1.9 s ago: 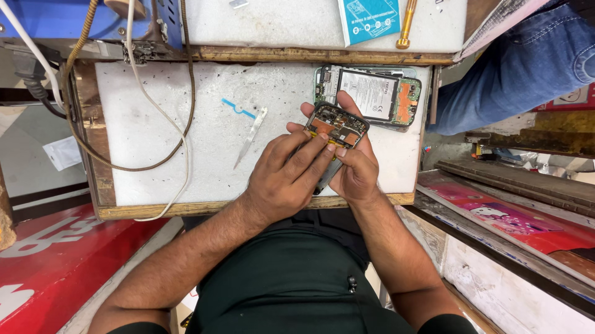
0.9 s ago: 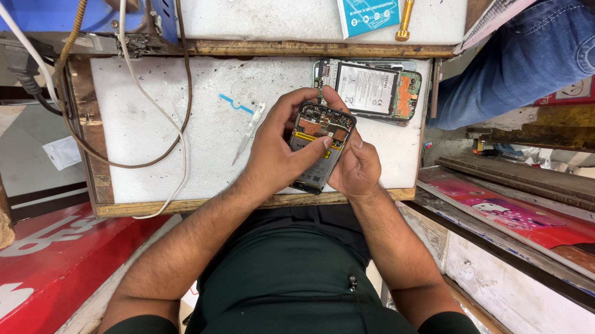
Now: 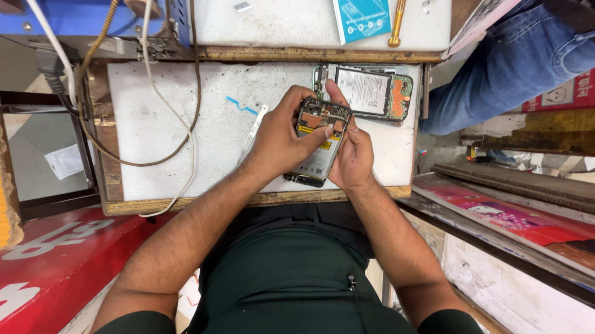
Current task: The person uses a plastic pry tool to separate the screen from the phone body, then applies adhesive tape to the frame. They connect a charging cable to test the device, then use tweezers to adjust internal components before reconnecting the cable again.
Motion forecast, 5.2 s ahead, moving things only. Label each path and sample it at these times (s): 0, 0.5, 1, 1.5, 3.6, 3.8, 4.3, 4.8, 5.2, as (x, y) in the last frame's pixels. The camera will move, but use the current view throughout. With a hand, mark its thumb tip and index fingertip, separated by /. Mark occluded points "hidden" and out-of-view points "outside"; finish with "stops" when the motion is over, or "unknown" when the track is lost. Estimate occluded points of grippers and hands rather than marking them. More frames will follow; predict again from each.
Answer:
opened black smartphone with yellow-edged battery: (316, 142) (311, 146) (311, 145) (303, 149) (310, 144) (300, 146) (313, 192) stops
holder full of colorful screwdrivers: hidden hidden hidden hidden outside (340, 17) (337, 130) (333, 141) (331, 138)
left hand: (328, 132)/(314, 100) (310, 134)/(308, 102) (311, 135)/(307, 103) (307, 138)/(304, 105) outside (298, 33)/(307, 17) (298, 142)/(309, 128) (316, 165)/(313, 144) (314, 136)/(303, 131)
right hand: (350, 121)/(327, 85) (342, 130)/(329, 98) (336, 133)/(333, 113) (333, 133)/(329, 112) (309, 123)/(319, 90) (294, 119)/(300, 86) (305, 141)/(348, 83) (313, 144)/(333, 98) (316, 147)/(325, 102)

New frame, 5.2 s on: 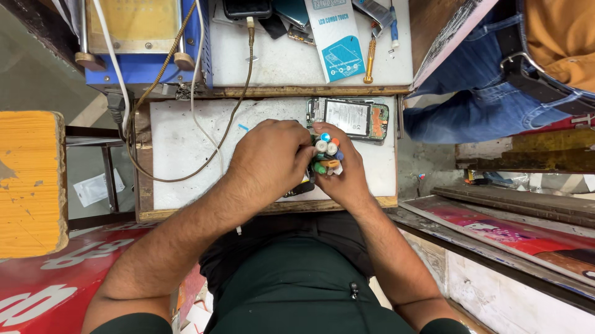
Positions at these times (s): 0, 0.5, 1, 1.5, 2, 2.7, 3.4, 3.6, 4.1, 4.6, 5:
opened black smartphone with yellow-edged battery: (301, 185) (301, 185) (301, 185) (301, 185) (301, 185) (280, 152) (290, 150) (299, 158) (298, 180) (303, 178) (305, 176)
holder full of colorful screwdrivers: (324, 156) (323, 144) (327, 57) hidden hidden hidden hidden hidden hidden hidden hidden
dark metal tweezers: hidden hidden (232, 163) (235, 207) hidden hidden (277, 172) (282, 182) (281, 191) (228, 183) (176, 174)
small blue and white spool: hidden hidden hidden hidden hidden hidden (181, 142) (181, 142) (181, 142) (182, 140) (216, 153)
left hand: (309, 153)/(301, 150) (305, 140)/(307, 124) (210, 160)/(196, 155) (236, 204)/(230, 198) (237, 183)/(245, 184) (258, 153)/(248, 138) (293, 162)/(287, 142) (296, 171)/(295, 154) (292, 194)/(287, 164) (196, 152)/(170, 125) (222, 172)/(204, 144)
right hand: (313, 165)/(318, 128) (305, 165)/(322, 122) (303, 82)/(319, 47) unknown

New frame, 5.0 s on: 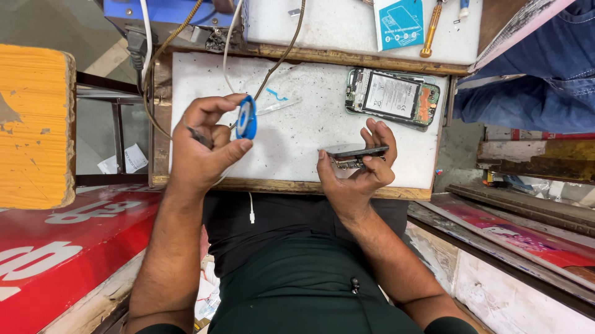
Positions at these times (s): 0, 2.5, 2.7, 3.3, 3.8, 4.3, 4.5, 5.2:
opened black smartphone with yellow-edged battery: (355, 155) (355, 158) (355, 158) (356, 162) (357, 161) (357, 162) (357, 163) (360, 168)
dark metal tweezers: (199, 137) hidden hidden (317, 185) (321, 190) (330, 187) (332, 188) (340, 192)
right hand: (324, 150)/(364, 158) (322, 163)/(366, 161) (324, 161)/(367, 161) (377, 174)/(378, 174) (374, 180)/(380, 173) (374, 182)/(380, 176) (373, 184)/(380, 178) (349, 206)/(386, 181)

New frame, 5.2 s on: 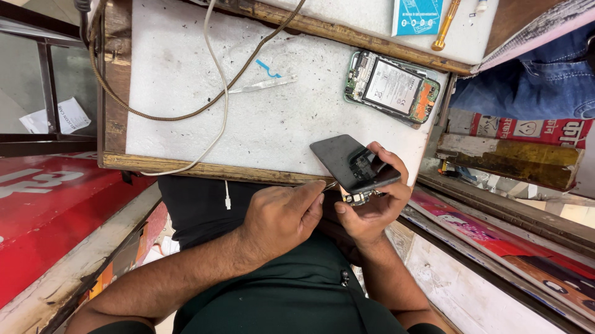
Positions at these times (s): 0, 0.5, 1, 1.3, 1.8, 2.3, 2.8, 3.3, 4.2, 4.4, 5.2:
left hand: (320, 199)/(319, 182) (321, 200)/(320, 183) (322, 201)/(320, 185) (321, 202)/(320, 184) (322, 205)/(321, 188) (324, 207)/(320, 194) stops
right hand: (336, 203)/(377, 179) (335, 202)/(377, 179) (335, 201)/(375, 179) (335, 203)/(377, 179) (338, 212)/(381, 187) (338, 215)/(381, 192) stops

